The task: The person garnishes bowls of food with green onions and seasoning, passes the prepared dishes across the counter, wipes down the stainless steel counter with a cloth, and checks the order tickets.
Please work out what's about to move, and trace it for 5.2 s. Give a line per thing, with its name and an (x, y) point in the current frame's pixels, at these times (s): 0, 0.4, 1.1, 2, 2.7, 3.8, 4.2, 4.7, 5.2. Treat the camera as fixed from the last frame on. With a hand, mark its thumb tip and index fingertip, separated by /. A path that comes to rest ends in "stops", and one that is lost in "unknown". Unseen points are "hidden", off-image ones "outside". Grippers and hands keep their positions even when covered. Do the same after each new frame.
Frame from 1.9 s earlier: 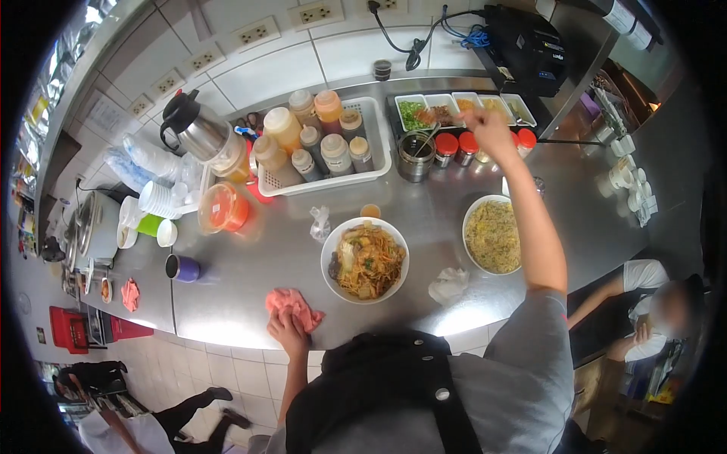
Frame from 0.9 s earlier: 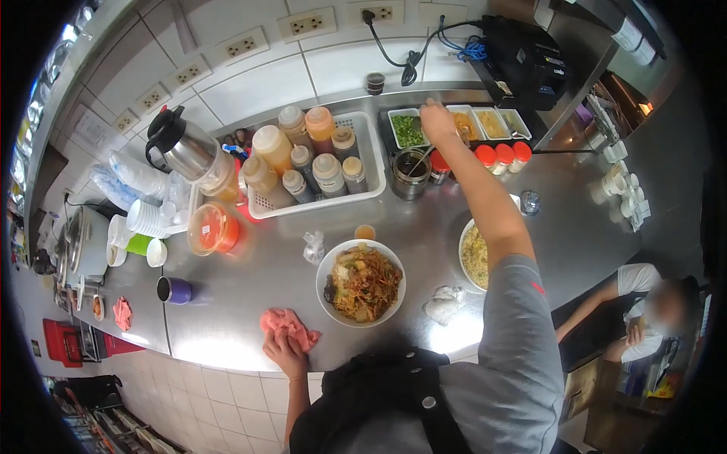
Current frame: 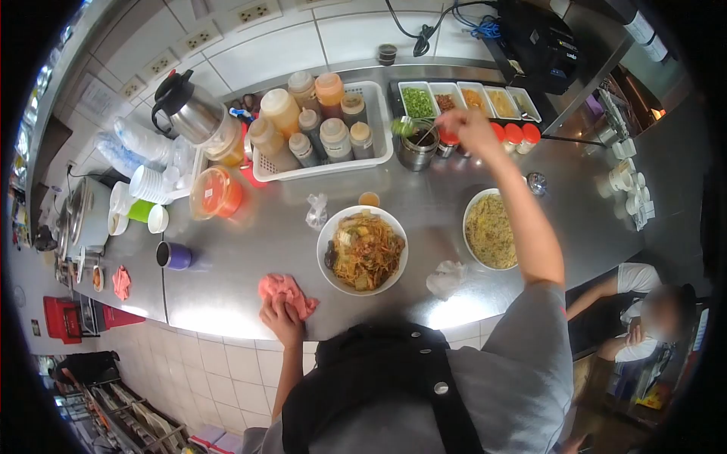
square white dish of chicken: (98, 278) (98, 278) (98, 278) (98, 278) (98, 278) (98, 280) (100, 293) (133, 317) (222, 300)
pink cloth: (286, 295) (286, 295) (286, 295) (286, 295) (286, 295) (286, 295) (281, 295) (294, 230) (296, 283)
small metal garnish spoon: (418, 123) (378, 235) hidden hidden hidden hidden hidden hidden hidden
left hand: (287, 305)/(282, 296) (287, 305)/(283, 297) (285, 308)/(278, 299) (152, 316)/(152, 310) (141, 322)/(143, 322) (99, 280)/(103, 279) (104, 300)/(105, 299) (127, 333)/(130, 327) (200, 315)/(207, 306)
right hand: (447, 129)/(438, 126) (409, 239)/(394, 227) (377, 128)/(376, 131) (152, 310)/(150, 296) (143, 323)/(139, 307) (209, 341)/(209, 340) (234, 323)/(234, 319) (260, 248)/(258, 231) (273, 305)/(274, 285)

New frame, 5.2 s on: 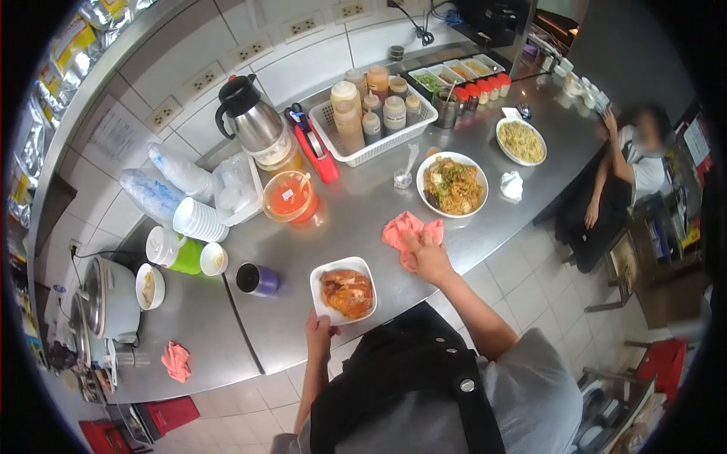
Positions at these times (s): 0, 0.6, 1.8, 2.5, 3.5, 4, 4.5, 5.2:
square white dish of chicken: (344, 291) (358, 247) stops
large dark sauce squeeze bottle: (373, 109) (373, 109) (397, 88) (414, 200) (412, 187) (408, 203) (426, 187) (375, 106)
left hand: (326, 317)/(328, 306) (353, 283)/(328, 280) (372, 309)/(341, 305) (378, 310)/(344, 302) unknown
right hand: (411, 255)/(407, 231) (393, 115)/(389, 99) (387, 71)/(379, 63) (406, 230)/(387, 219) (402, 213)/(389, 212) (403, 226)/(387, 222) (406, 192)/(389, 185) (362, 103)/(366, 88)

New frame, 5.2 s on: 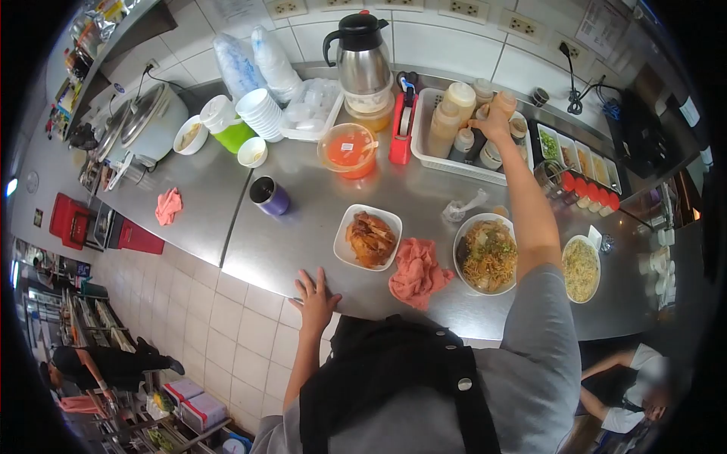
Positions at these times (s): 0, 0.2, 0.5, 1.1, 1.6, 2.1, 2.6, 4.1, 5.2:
square white dish of chicken: (368, 237) (368, 237) (368, 237) (368, 237) (368, 237) (368, 237) (368, 237) (369, 241) (493, 355)
pink cloth: (419, 272) (419, 272) (422, 265) (302, 245) (312, 218) (318, 218) (318, 229) stops
small labeled sauce squeeze bottle: (514, 161) (514, 161) (514, 161) (535, 158) (487, 178) (436, 217) (418, 215) (514, 158) (514, 158)
left hand: (338, 298)/(320, 270) (346, 296)/(338, 275) (426, 294)/(444, 279) (319, 256)/(320, 242) (331, 222)/(332, 218) (339, 220)/(338, 219) (334, 234)/(332, 233) (348, 262)/(343, 243) (467, 372)/(475, 349)
right hand: (472, 118)/(486, 107) (485, 120)/(495, 112) (522, 155)/(537, 142) (517, 154)/(536, 150) (477, 188)/(489, 155) (441, 228)/(433, 199) (412, 219)/(407, 213) (524, 187)/(527, 179) (535, 362)/(518, 354)

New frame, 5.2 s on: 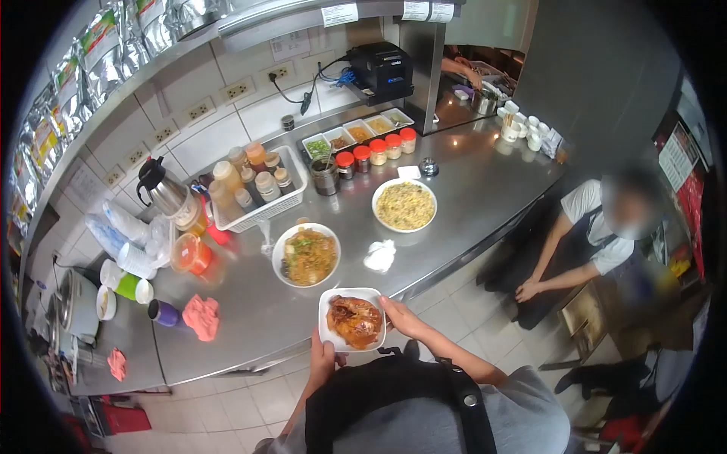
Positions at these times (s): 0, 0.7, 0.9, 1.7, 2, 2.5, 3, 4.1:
white bowl of stir-fried noodles: (307, 255) (307, 255) (307, 255) (319, 265) (329, 267) (332, 258) stops
square white dish of chicken: (352, 320) (455, 250) (470, 229) (476, 176) (472, 160) stops
left hand: (329, 345)/(326, 324) (343, 290)/(342, 287) (297, 285)/(302, 284) (324, 290)/(329, 287) (341, 290)/(341, 289) (341, 281)/(342, 282) stops
right hand: (384, 298)/(374, 305) (486, 244)/(478, 251) (496, 228)/(489, 235) (494, 182)/(485, 184) (493, 171)/(487, 175) (512, 237)/(509, 234) (477, 253)/(462, 256) (509, 241)/(499, 230)

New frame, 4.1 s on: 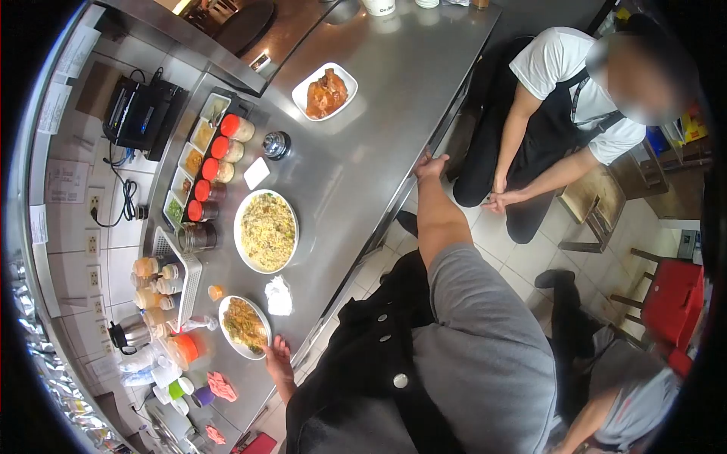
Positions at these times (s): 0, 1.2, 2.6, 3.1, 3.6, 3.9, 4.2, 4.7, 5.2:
white bowl of fried rice: (267, 230) (267, 230) (267, 230) (267, 230) (267, 230) (267, 230) (267, 230) (267, 230) (302, 188)
square white dish of chicken: (325, 93) (325, 93) (325, 93) (325, 93) (268, 39) (274, 31) (242, 23) stops
small wooden food pick: hidden hidden (324, 58) (323, 58) (295, 15) hidden hidden hidden outside
left hand: (261, 346)/(270, 338) (262, 346)/(271, 338) (261, 348)/(269, 342) (261, 350)/(270, 344) (266, 350)/(273, 349) (265, 350)/(272, 357) (262, 350)/(269, 355) (257, 347)/(257, 343) (264, 349)/(263, 343)
right hand: (448, 154)/(427, 146) (439, 138)/(431, 138) (325, 46)/(327, 45) (350, 80)/(350, 86) (313, 36)/(315, 40) (312, 23)/(313, 24) (305, 30)/(303, 36) (276, 202)/(287, 204) (330, 165)/(331, 169)

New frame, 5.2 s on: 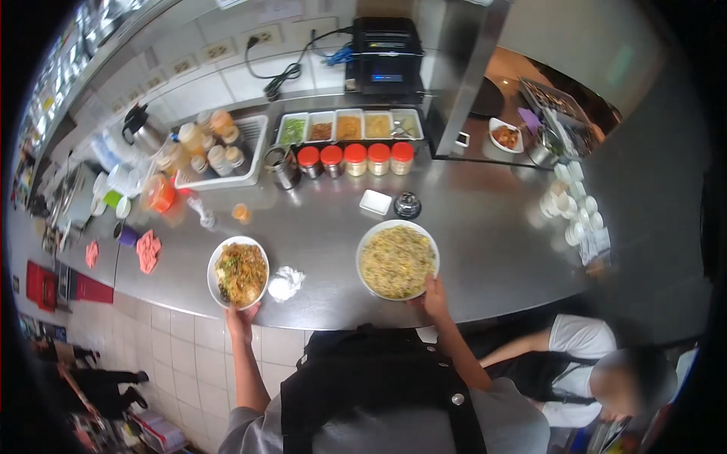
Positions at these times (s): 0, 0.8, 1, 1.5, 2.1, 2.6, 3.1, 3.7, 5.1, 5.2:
white bowl of stir-fried noodles: (239, 274) (370, 232) (432, 219) (468, 187) stops
white bowl of fried rice: (398, 260) (516, 185) (520, 178) (520, 173) (518, 180) (518, 180) (518, 180) (518, 180) hidden hidden
crumpled white paper towel: (286, 284) (286, 284) (286, 284) (286, 284) (286, 284) (285, 289) (257, 317) (234, 333) (259, 206) (256, 187)
left hand: (234, 300)/(235, 291) (348, 262)/(339, 247) (407, 237)/(399, 224) (458, 197)/(445, 188) outside unknown
right hand: (429, 273)/(423, 271) (529, 206)/(523, 204) (533, 198)/(527, 197) (535, 194)/(528, 194) (397, 230)/(394, 229) (288, 294)/(277, 290) (258, 326)/(250, 318) (224, 334)/(224, 333) (254, 214)/(247, 205) (252, 195)/(248, 187)

